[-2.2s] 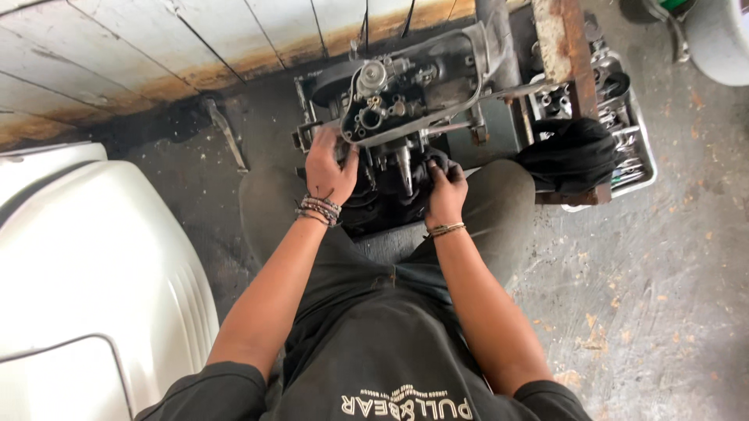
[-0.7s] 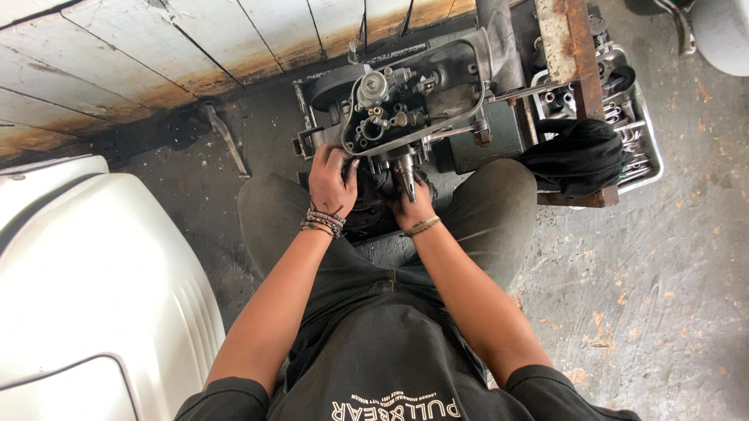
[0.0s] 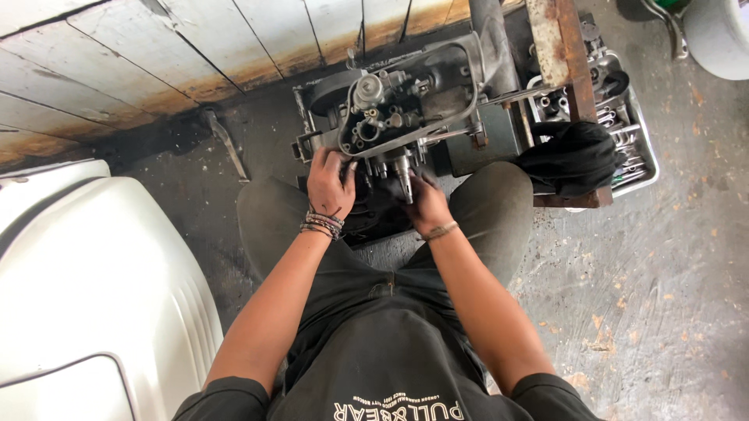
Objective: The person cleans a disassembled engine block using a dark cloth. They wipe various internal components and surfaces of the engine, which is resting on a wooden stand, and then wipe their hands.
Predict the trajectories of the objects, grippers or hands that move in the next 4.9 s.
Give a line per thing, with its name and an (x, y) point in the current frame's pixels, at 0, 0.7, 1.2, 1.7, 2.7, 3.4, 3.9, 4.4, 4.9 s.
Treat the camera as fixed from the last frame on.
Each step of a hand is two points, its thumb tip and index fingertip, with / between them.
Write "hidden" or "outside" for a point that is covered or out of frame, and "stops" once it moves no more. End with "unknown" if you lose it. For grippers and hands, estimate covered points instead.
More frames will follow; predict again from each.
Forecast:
dark grey wiping cloth: (419, 187) (421, 193) (473, 124) (464, 59) (459, 81) (465, 100) (479, 98) (497, 115) (476, 109)
right hand: (395, 204)/(400, 182) (420, 195)/(416, 185) (484, 111)/(492, 78) (390, 88)/(392, 70) (455, 77)/(476, 36) (478, 76)/(510, 30) (486, 156)/(496, 143) (530, 172)/(528, 178) (380, 200)/(413, 150)

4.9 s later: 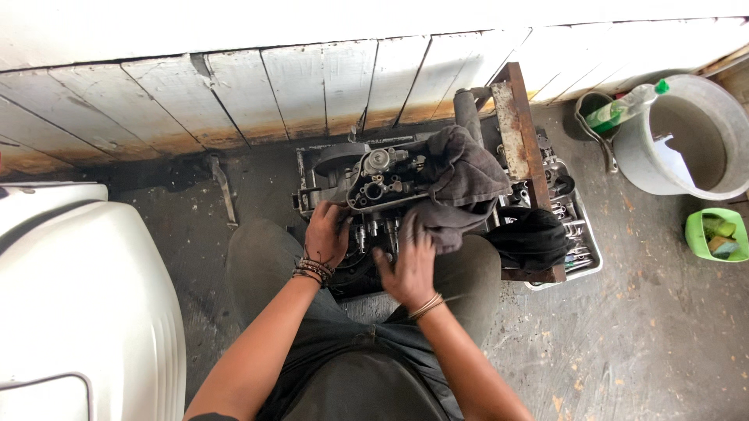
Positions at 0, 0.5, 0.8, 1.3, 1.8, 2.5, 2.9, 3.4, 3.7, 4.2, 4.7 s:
dark grey wiping cloth: (460, 184) (459, 181) (454, 181) (467, 173) (457, 169) (464, 172) (454, 172) (454, 173) (456, 171) (471, 169) (471, 169)
right hand: (373, 249)/(407, 209) (374, 248)/(403, 205) (366, 250)/(394, 209) (410, 234)/(435, 197) (409, 242)/(412, 208) (423, 241)/(422, 211) (416, 244)/(419, 225) (416, 241)/(413, 234) (421, 249)/(423, 232) (454, 233)/(452, 221) (460, 229)/(455, 219)

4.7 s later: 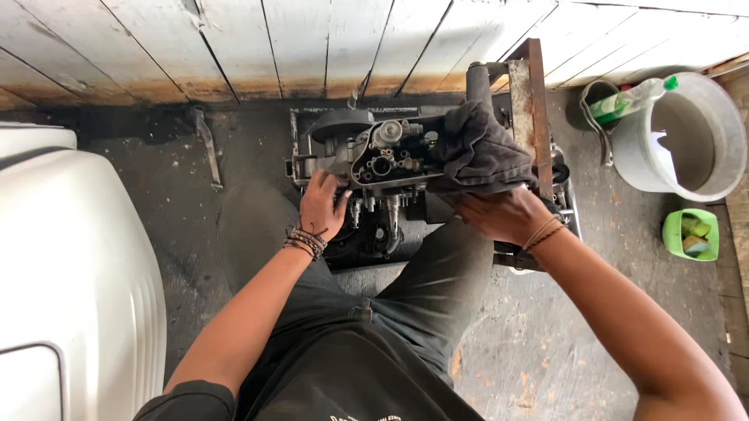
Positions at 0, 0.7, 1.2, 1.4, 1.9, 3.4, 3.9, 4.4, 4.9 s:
dark grey wiping cloth: (482, 152) (467, 155) (464, 155) (463, 156) (465, 158) (529, 159) (616, 61) (460, 65) hidden
left hand: (347, 187)/(341, 187) (347, 184)/(342, 188) (347, 184)/(343, 186) (347, 185)/(344, 185) (348, 183)/(343, 185) (349, 183)/(340, 185) (346, 179)/(342, 172) (444, 23)/(456, 14) unknown
right hand: (464, 214)/(460, 203) (412, 230)/(403, 211) (394, 237)/(388, 213) (390, 233)/(388, 215) (412, 224)/(416, 213) (587, 167)/(600, 116) outside outside (428, 56)/(429, 33)

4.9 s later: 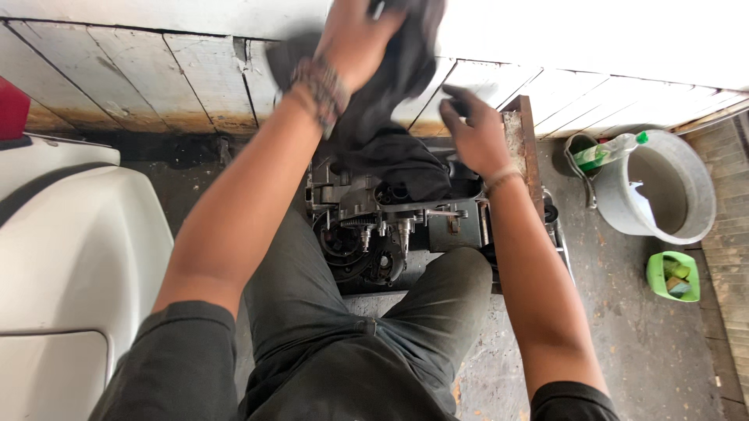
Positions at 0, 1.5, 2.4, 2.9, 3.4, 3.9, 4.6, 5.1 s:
right hand: (443, 105)/(443, 88) (399, 131)/(416, 93) (400, 125)/(418, 94) (400, 125)/(419, 97) (402, 124)/(419, 99) (403, 125)/(418, 104) stops

